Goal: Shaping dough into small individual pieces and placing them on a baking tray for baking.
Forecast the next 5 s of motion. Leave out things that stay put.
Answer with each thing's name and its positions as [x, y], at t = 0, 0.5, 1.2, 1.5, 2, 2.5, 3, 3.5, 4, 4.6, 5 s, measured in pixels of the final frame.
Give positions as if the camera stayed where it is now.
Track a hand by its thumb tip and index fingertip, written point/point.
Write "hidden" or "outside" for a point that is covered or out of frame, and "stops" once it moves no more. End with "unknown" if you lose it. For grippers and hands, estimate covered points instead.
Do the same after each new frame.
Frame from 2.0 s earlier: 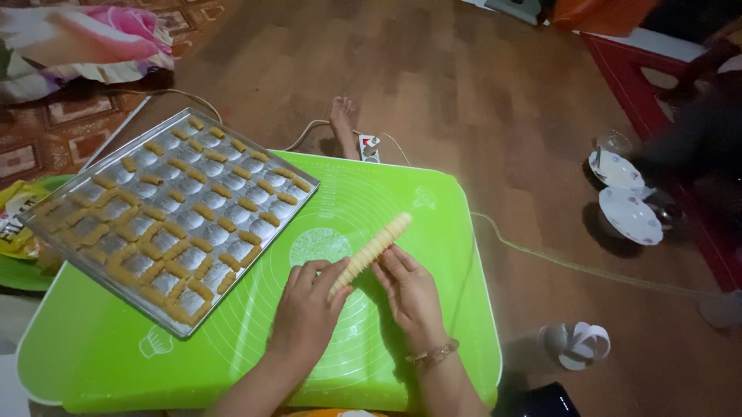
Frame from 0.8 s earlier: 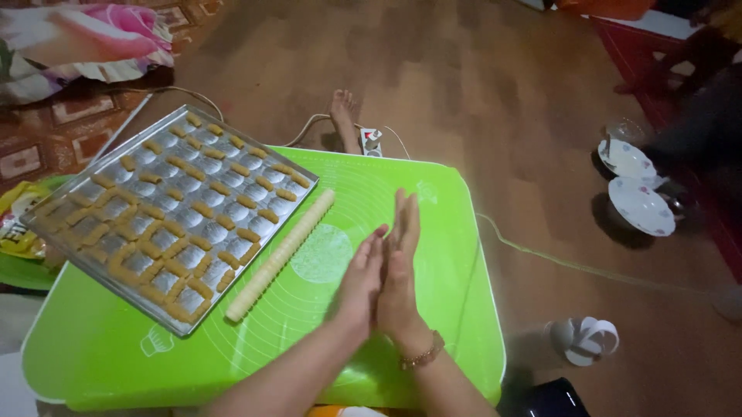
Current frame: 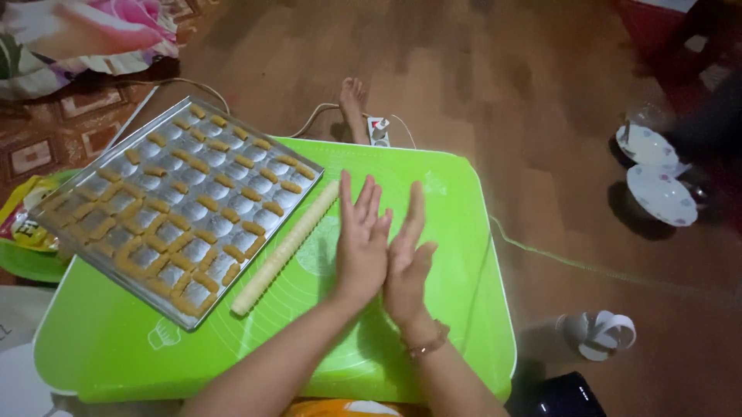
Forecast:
ridged cream rolling pin: [288, 248] [288, 248] [288, 248] [288, 248] [288, 248] [292, 249] [335, 282] [325, 279] [317, 259] [314, 254] [316, 265]
left hand: [384, 223]/[350, 176] [427, 226]/[417, 195] [436, 229]/[420, 191] [440, 217]/[424, 182] [440, 221]/[425, 182] [340, 219]/[328, 193] [334, 296]/[348, 272] [333, 293]/[336, 268] [310, 255]/[311, 241] [321, 261]/[321, 243] [327, 276]/[331, 255]
right hand: [433, 225]/[430, 182] [490, 209]/[469, 198] [480, 208]/[455, 198] [477, 208]/[454, 200] [468, 209]/[449, 201] [465, 211]/[450, 206] [385, 248]/[377, 239] [377, 250]/[372, 244] [365, 217]/[360, 201] [376, 232]/[361, 214] [379, 240]/[364, 234]

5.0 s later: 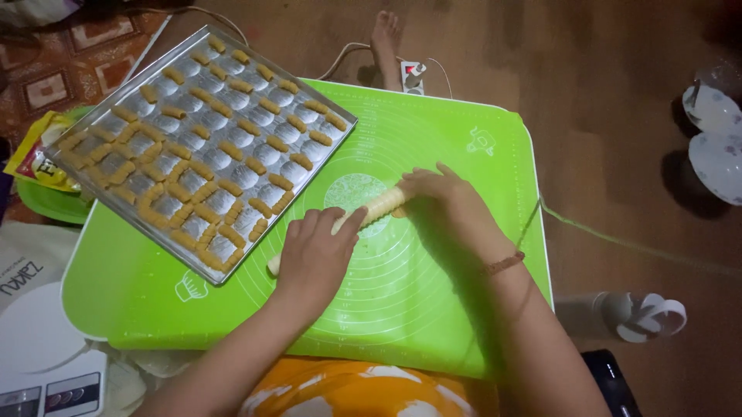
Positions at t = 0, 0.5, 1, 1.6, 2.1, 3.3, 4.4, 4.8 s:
ridged cream rolling pin: [345, 225] [369, 259] [369, 239] [318, 212] [324, 215] [319, 219] stops
small piece of yellow dough: [399, 210] [399, 210] [399, 210] hidden hidden [408, 178] [412, 181] [415, 193]
left hand: [355, 236]/[360, 215] [369, 289]/[386, 268] [363, 251]/[368, 255] [330, 226]/[327, 202] [327, 227]/[323, 199] [409, 183]/[401, 162] [400, 173]/[400, 167] [410, 196]/[414, 178]
right hand: [414, 201]/[399, 194] [461, 246]/[438, 238] [456, 235]/[452, 232] [390, 217]/[380, 205] [408, 209]/[393, 201] [414, 178]/[415, 170] [402, 190]/[412, 164] [408, 200]/[408, 181]

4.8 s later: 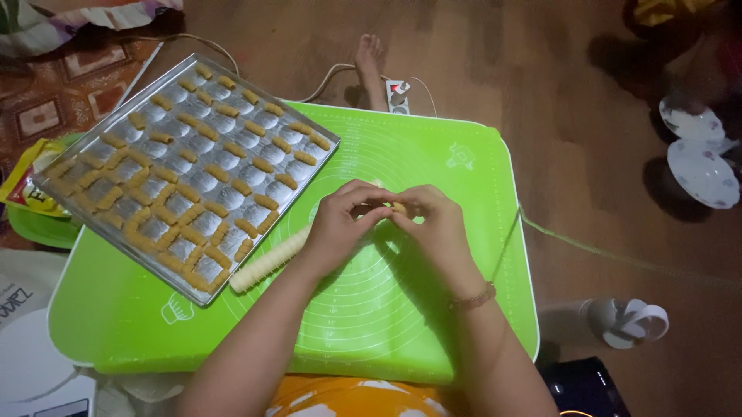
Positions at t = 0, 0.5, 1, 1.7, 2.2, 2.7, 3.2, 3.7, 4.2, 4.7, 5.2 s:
small piece of yellow dough: [397, 208] [396, 210] [393, 210] [389, 208] [391, 204] [390, 202] [382, 187] [217, 146] [244, 190] [241, 202] [243, 202]
left hand: [391, 212]/[394, 195] [392, 217]/[395, 200] [393, 223]/[392, 198] [386, 209]/[382, 200] [390, 212]/[382, 190] [390, 215]/[378, 174] [374, 194]/[369, 183] [218, 155]/[211, 143] [248, 195]/[243, 193] [245, 207]/[238, 195] [229, 220]/[245, 194]
right hand: [391, 216]/[389, 198] [392, 224]/[391, 185] [394, 224]/[392, 181] [385, 217]/[385, 200] [386, 219]/[392, 171] [388, 218]/[402, 164] [393, 210]/[395, 186] [403, 201]/[396, 187] [400, 207]/[391, 190] stops

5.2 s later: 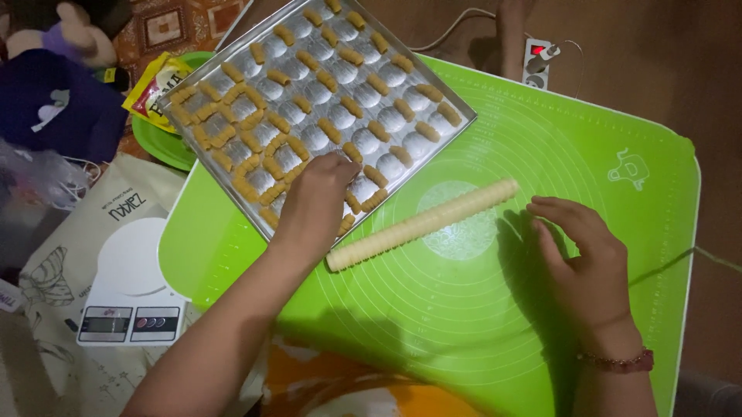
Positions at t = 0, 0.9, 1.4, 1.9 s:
left hand: [334, 188]/[355, 163] [322, 183]/[344, 157] [338, 174]/[349, 168] [291, 155]/[295, 139]
right hand: [536, 228]/[531, 208] [562, 224]/[553, 205] [556, 226]/[550, 206] [576, 275]/[578, 235]

